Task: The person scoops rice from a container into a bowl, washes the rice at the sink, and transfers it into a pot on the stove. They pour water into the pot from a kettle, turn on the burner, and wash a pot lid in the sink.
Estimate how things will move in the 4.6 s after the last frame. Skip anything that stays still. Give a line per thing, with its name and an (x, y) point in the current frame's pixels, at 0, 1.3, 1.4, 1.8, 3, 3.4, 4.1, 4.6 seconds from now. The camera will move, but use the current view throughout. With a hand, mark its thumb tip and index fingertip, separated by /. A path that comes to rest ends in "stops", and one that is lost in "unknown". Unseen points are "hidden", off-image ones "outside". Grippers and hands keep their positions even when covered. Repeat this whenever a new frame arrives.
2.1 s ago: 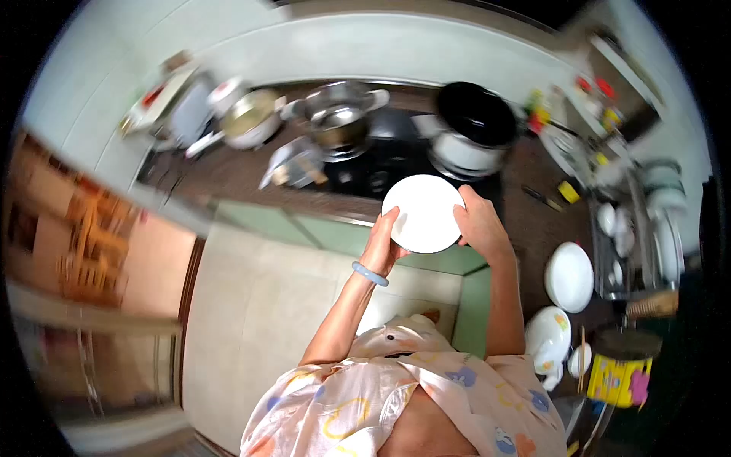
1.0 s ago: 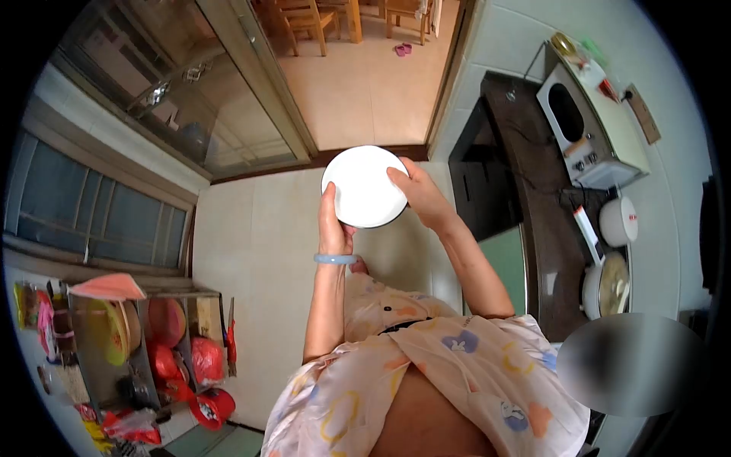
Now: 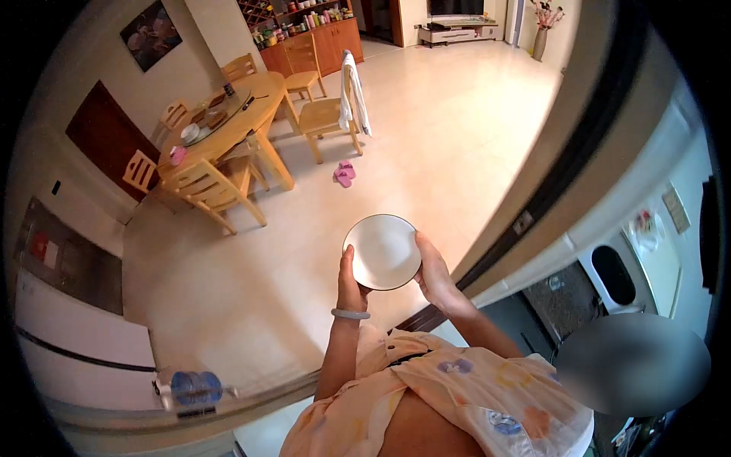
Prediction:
white bowl with dark rim: (383, 251) (414, 39) (419, 35) (426, 23) (393, 2) (378, 0) outside outside
left hand: (349, 246)/(363, 239) (404, 34)/(409, 40) (408, 31)/(413, 37) (419, 20)/(423, 25) (388, 1)/(389, 3) outside/(374, 1) outside outside/(352, 1)
right hand: (421, 234)/(401, 233) (426, 33)/(422, 38) (430, 31)/(426, 37) (435, 18)/(434, 23) outside/(396, 2) outside/(380, 0) outside outside

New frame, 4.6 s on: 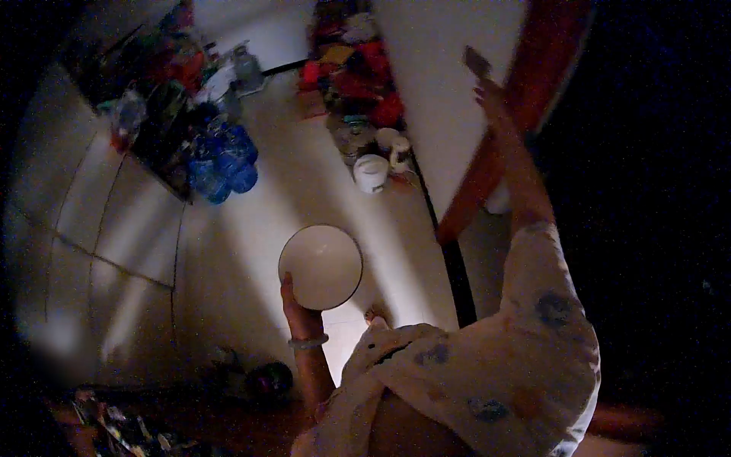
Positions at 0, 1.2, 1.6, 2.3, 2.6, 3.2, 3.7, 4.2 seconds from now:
white bowl with dark rim: (321, 266) (243, 100) (235, 79) (216, 74) (209, 73) (211, 83) (219, 101) (228, 123)
left hand: (284, 274)/(298, 257) (234, 109)/(243, 112) (228, 89)/(236, 95) (214, 87)/(217, 89) (206, 85)/(210, 88) (216, 93)/(218, 96) (223, 109)/(226, 111) (230, 131)/(233, 136)
right hand: (479, 83)/(478, 76) (264, 88)/(265, 93) (248, 76)/(248, 81) (224, 74)/(223, 78) (216, 74)/(215, 78) (212, 86)/(214, 90) (220, 111)/(221, 114) (222, 133)/(215, 136)

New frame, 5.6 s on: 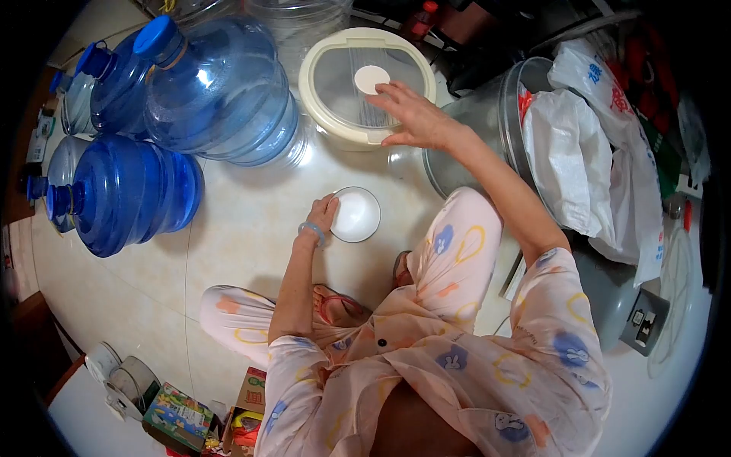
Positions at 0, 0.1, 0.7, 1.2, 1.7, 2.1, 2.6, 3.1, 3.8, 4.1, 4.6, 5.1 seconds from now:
translucent rice container with cream rim: (367, 90) (367, 90) (367, 90) (368, 90) (381, 108) (380, 117) (376, 112) (386, 116) stops
clear hinged container lid: (369, 82) (370, 82) (371, 10) (373, 12) (410, 10) (454, 32) (451, 39) (458, 42) (457, 43) (457, 44) (455, 42) (461, 42)
small metal measuring cup: hidden hidden (407, 105) (407, 105) (407, 105) (407, 105) (407, 105) (354, 119) (365, 118) (362, 123) hidden hidden
left hand: (335, 199)/(331, 194) (336, 200)/(332, 195) (313, 159)/(309, 161) (335, 107)/(329, 105) (336, 126)/(322, 110) (334, 130)/(310, 99) (337, 122)/(310, 94) (355, 135)/(320, 107) (349, 139)/(315, 112) (346, 142)/(317, 113) (346, 139)/(315, 110) (353, 138)/(325, 109)
right hand: (390, 138)/(371, 98) (389, 136)/(369, 103) outside (422, 10)/outside outside (512, 24)/(529, 11) (380, 82)/(387, 80) (342, 116)/(375, 110) (352, 129)/(380, 106) (352, 130)/(378, 114) (375, 117)/(377, 96) (353, 147)/(360, 126)

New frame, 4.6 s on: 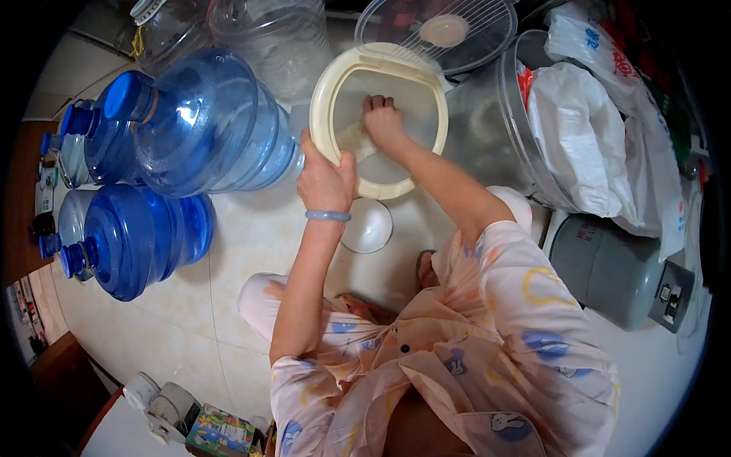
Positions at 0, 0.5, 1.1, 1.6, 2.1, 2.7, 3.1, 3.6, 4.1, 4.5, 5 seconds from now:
translucent rice container with cream rim: (379, 121) (384, 120) (379, 121) (366, 126) (359, 115) (350, 129) (350, 129) (350, 129) (350, 129) (350, 129) (372, 136)
clear hinged container lid: (439, 30) (446, 28) (440, 29) (428, 46) (387, 79) (349, 92) (345, 90) (348, 94) (349, 92) (349, 82) (380, 99)
small metal measuring cup: hidden hidden (343, 136) (349, 131) (352, 152) (364, 182) (357, 233) (346, 241) (342, 236) (330, 159) hidden
left hand: (343, 154)/(305, 130) (349, 152)/(314, 127) (344, 152)/(308, 127) (324, 155)/(295, 133) (320, 136)/(297, 128) (326, 105)/(293, 84) (319, 113)/(297, 90) (320, 117)/(300, 98) (324, 113)/(307, 95) (322, 104)/(309, 88) (332, 117)/(324, 106)
right hand: (373, 120)/(371, 98) (356, 155)/(359, 132) (334, 147)/(323, 143) (361, 131)/(351, 130) (387, 134)/(371, 124) (405, 156)/(386, 144) (372, 231)/(382, 202) (363, 239)/(363, 211) (367, 224)/(380, 190) (368, 137)/(376, 107) (376, 123)/(373, 116)

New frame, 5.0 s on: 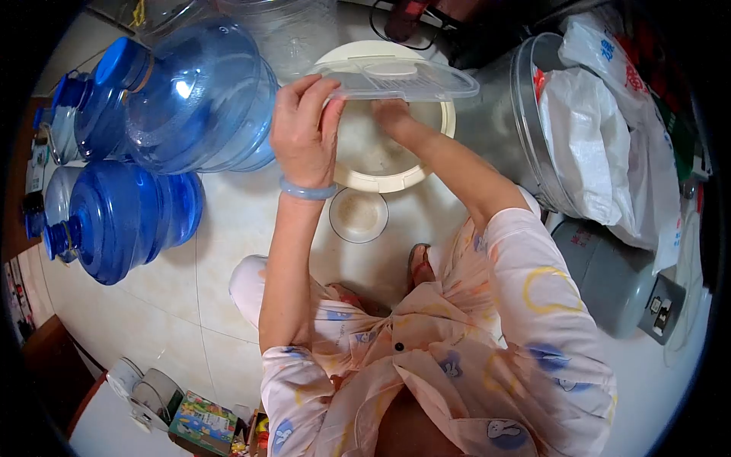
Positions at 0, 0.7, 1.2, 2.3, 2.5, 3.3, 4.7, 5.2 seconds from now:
white bowl with dark rim: (359, 214) (359, 214) (359, 214) (359, 214) (359, 214) (359, 214) (350, 222) (283, 320)
translucent rice container with cream rim: (380, 120) (405, 136) (389, 126) (368, 136) (369, 135) (371, 126) (374, 114) (374, 114)
clear hinged container lid: (395, 81) (433, 105) (409, 86) (392, 96) (394, 96) (386, 99) (377, 112) (377, 112)
small metal measuring cup: hidden hidden (382, 134) (360, 219) (359, 220) (367, 129) (339, 135) hidden
left hand: (341, 95)/(334, 82) (391, 111)/(391, 97) (360, 89)/(356, 76) (343, 107)/(337, 91) (345, 108)/(340, 92) (345, 123)/(341, 107) (329, 230)/(326, 215) (234, 360)/(228, 314)
right hand: (378, 110)/(375, 103) (369, 164)/(369, 145) (392, 133)/(383, 125) (371, 240)/(365, 212) (371, 241)/(364, 214) (362, 139)/(375, 139) (376, 224)/(395, 216) (283, 322)/(255, 266)

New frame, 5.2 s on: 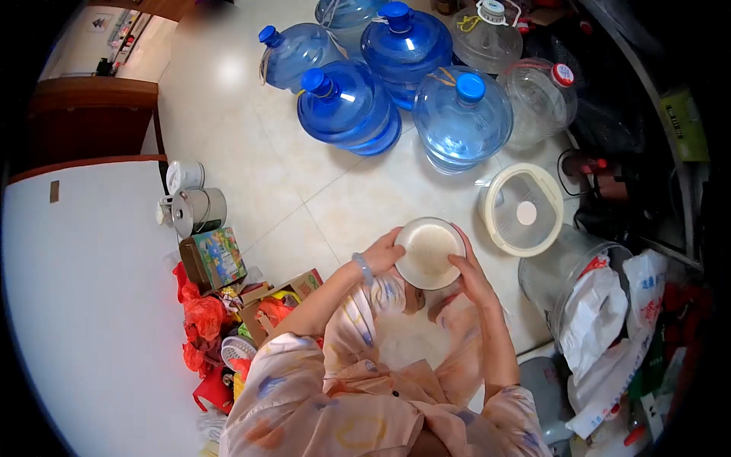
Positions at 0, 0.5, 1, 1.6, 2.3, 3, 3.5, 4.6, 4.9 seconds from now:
white bowl with dark rim: (429, 254) (131, 253) (53, 180) (50, 149) (58, 104) (76, 72) (87, 53) (88, 51) (92, 39)
left hand: (406, 249)/(412, 230) (101, 270)/(133, 233) (52, 203)/(68, 185) (51, 164)/(60, 151) (56, 174)/(62, 168) (60, 187)/(65, 182) (82, 98)/(88, 95) (85, 55)/(91, 52) (89, 44)/(95, 41)
right hand: (452, 255)/(452, 228) (85, 264)/(146, 194) (35, 184)/(53, 157) (42, 149)/(51, 139) (57, 99)/(62, 98) (76, 68)/(79, 68) (87, 50)/(92, 48) (84, 48)/(90, 45) (90, 36)/(96, 34)

